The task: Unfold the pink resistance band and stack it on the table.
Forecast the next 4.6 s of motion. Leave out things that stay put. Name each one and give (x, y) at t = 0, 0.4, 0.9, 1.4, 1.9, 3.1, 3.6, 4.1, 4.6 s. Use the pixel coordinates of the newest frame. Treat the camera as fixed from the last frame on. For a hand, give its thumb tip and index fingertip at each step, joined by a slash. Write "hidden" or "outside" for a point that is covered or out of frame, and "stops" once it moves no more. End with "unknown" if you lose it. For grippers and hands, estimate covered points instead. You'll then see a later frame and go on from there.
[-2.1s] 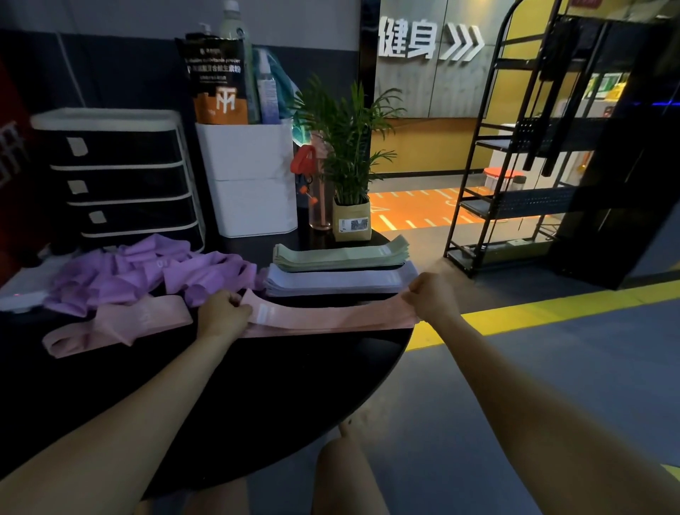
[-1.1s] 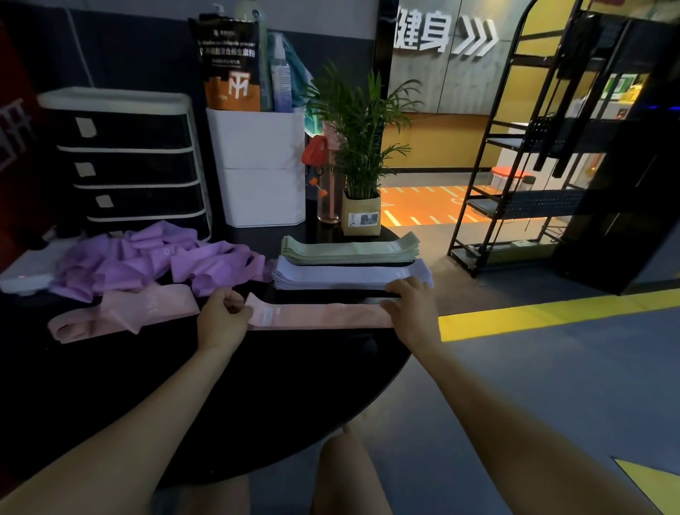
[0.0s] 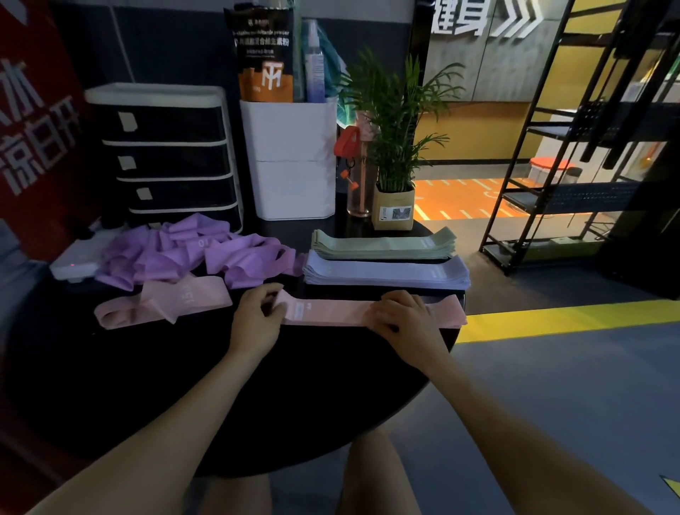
pink resistance band: (167, 299) (167, 299) (179, 300) (165, 294) (190, 273) (190, 230) (235, 231) (278, 226) (341, 262)
left hand: (280, 305)/(281, 286) (214, 304)/(218, 287) (158, 313)/(148, 291) (164, 303)/(164, 300) (149, 205)/(153, 212) (188, 160)/(186, 153) (203, 257)/(196, 260) (185, 257)/(178, 265) (241, 259)/(238, 255)
right hand: (371, 321)/(370, 305) (275, 296)/(276, 278) (206, 306)/(201, 289) (170, 313)/(171, 299) (178, 200)/(177, 205) (195, 133)/(188, 136) (280, 132)/(276, 135) (363, 176)/(356, 179) (428, 238)/(429, 246)

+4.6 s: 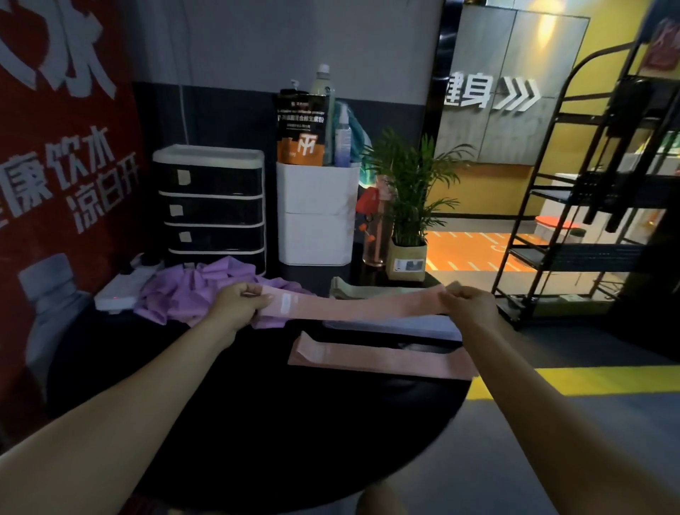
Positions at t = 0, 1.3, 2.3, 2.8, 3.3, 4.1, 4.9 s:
pink resistance band: (356, 308) (407, 360) (381, 348) (245, 305) stops
pink resistance band: (200, 321) (200, 321) (200, 321) (200, 321) (200, 321) (185, 315) (184, 243)
left hand: (268, 301)/(266, 297) (302, 348)/(297, 338) (296, 346)/(297, 330) (267, 322)/(265, 315) (159, 337)/(158, 320) (168, 336)/(165, 320) (181, 255)/(161, 235)
right hand: (439, 290)/(440, 298) (473, 358)/(470, 358) (381, 362)/(378, 356) (325, 330)/(325, 315) (212, 324)/(211, 310) (206, 313)/(199, 316) (199, 208)/(195, 210)

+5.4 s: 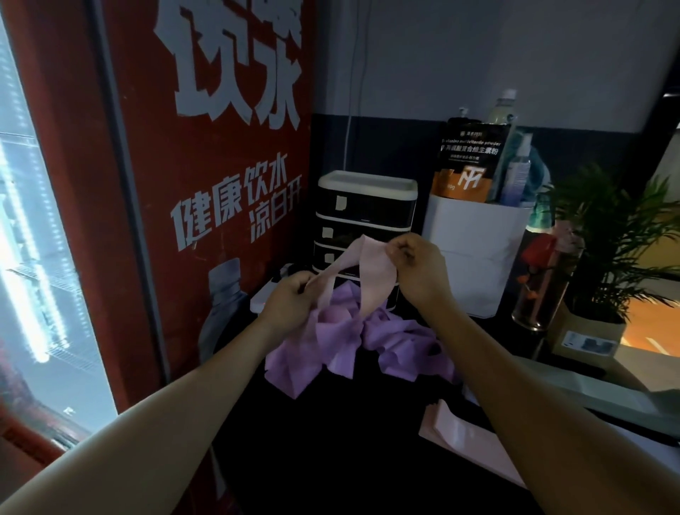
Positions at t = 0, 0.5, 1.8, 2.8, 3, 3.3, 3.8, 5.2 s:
pink resistance band: (367, 265) (320, 306) (361, 302) (351, 290) (350, 296) (395, 316) (352, 287) (369, 323)
purple resistance band: (308, 350) (304, 380) (336, 310) (329, 303) (329, 302) (312, 327) (311, 378) (311, 378)
left hand: (324, 277)/(317, 297) (319, 302)/(324, 306) (323, 299)/(328, 294) (263, 256)/(266, 261) (250, 263)/(248, 263) (263, 271)/(265, 274) (348, 286)/(348, 285) (387, 309)/(384, 288)
right hand: (392, 244)/(385, 247) (319, 335)/(323, 319) (384, 272)/(383, 285) (414, 294)/(411, 299) (423, 299)/(422, 314) (428, 306)/(425, 313) (398, 223)/(384, 223) (419, 243)/(412, 234)

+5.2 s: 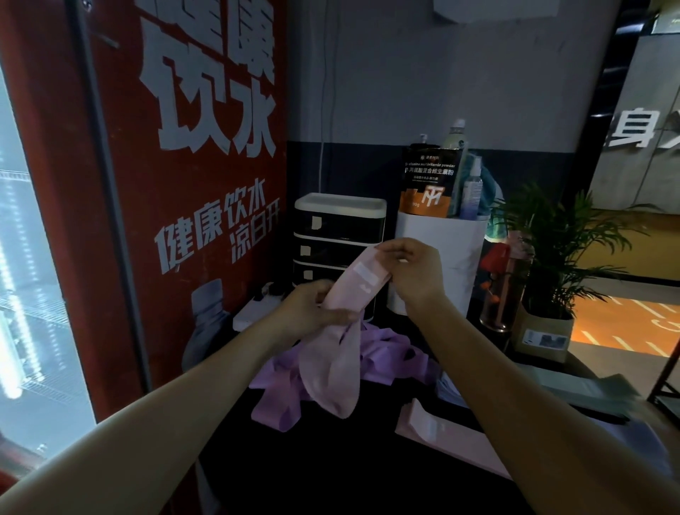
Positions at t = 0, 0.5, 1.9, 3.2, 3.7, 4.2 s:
pink resistance band: (342, 329) (359, 295) (358, 316) (478, 369) (495, 439) (492, 445)
left hand: (358, 315)/(354, 297) (288, 310)/(290, 314) (378, 264)/(379, 250) (414, 330)/(415, 324) (416, 400)/(417, 399) (408, 413)/(408, 400)
right hand: (383, 255)/(376, 248) (439, 269)/(432, 261) (391, 256)/(395, 253) (614, 436)/(622, 440) (646, 488)/(658, 495) outside

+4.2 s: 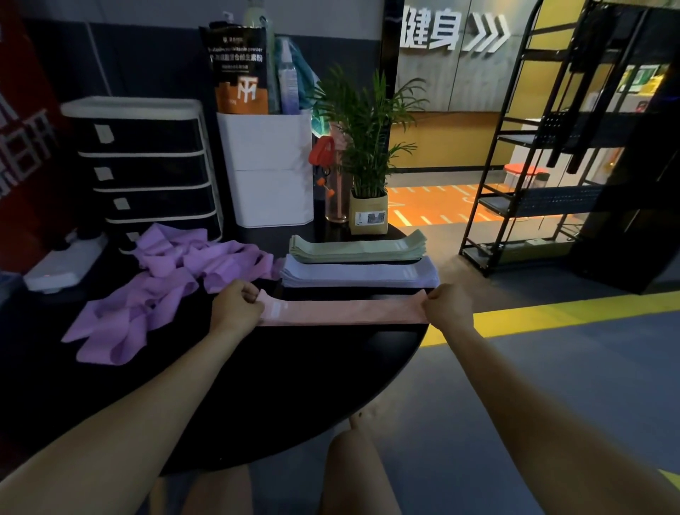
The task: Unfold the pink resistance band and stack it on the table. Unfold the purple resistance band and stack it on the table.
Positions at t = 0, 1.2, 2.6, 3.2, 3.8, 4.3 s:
pink resistance band: (342, 311) (325, 315) (233, 329) stops
purple resistance band: (125, 321) (125, 321) (125, 321) (126, 323) (97, 272) (130, 278)
left hand: (254, 306)/(254, 295) (274, 327)/(265, 283) (159, 285)/(161, 265) (127, 328)/(123, 314) (61, 264)/(55, 272) (120, 240)/(116, 214)
right hand: (437, 306)/(437, 311) (310, 320)/(312, 298) (227, 271)/(223, 260) (163, 298)/(161, 288) (149, 221)/(147, 227) (144, 209)/(164, 237)

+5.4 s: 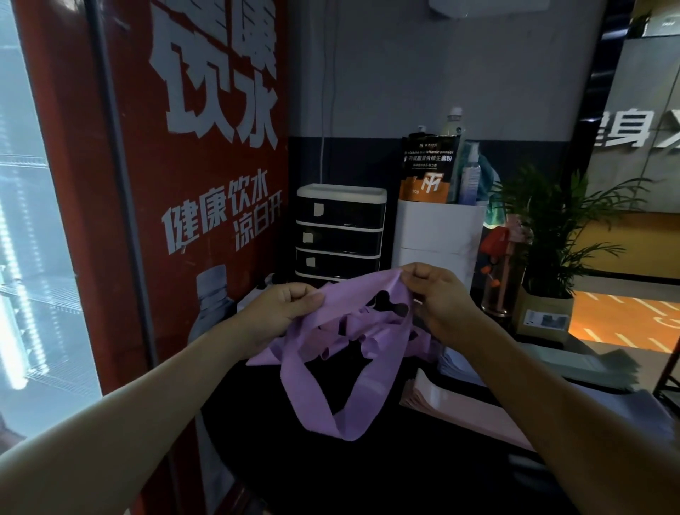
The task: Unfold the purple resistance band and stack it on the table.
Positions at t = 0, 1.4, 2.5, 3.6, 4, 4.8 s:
purple resistance band: (345, 340) (326, 302) (314, 320) (351, 350) (368, 320) (380, 356)
left hand: (323, 296)/(323, 314) (266, 302)/(276, 301) (305, 283)/(308, 252) (357, 255)/(373, 244) (328, 331)/(336, 334) (303, 344)/(304, 352)
right hand: (401, 276)/(391, 282) (408, 267)/(401, 281) (353, 282)/(358, 283) (354, 230)/(351, 236) (419, 220)/(419, 224) (512, 319)/(499, 317)

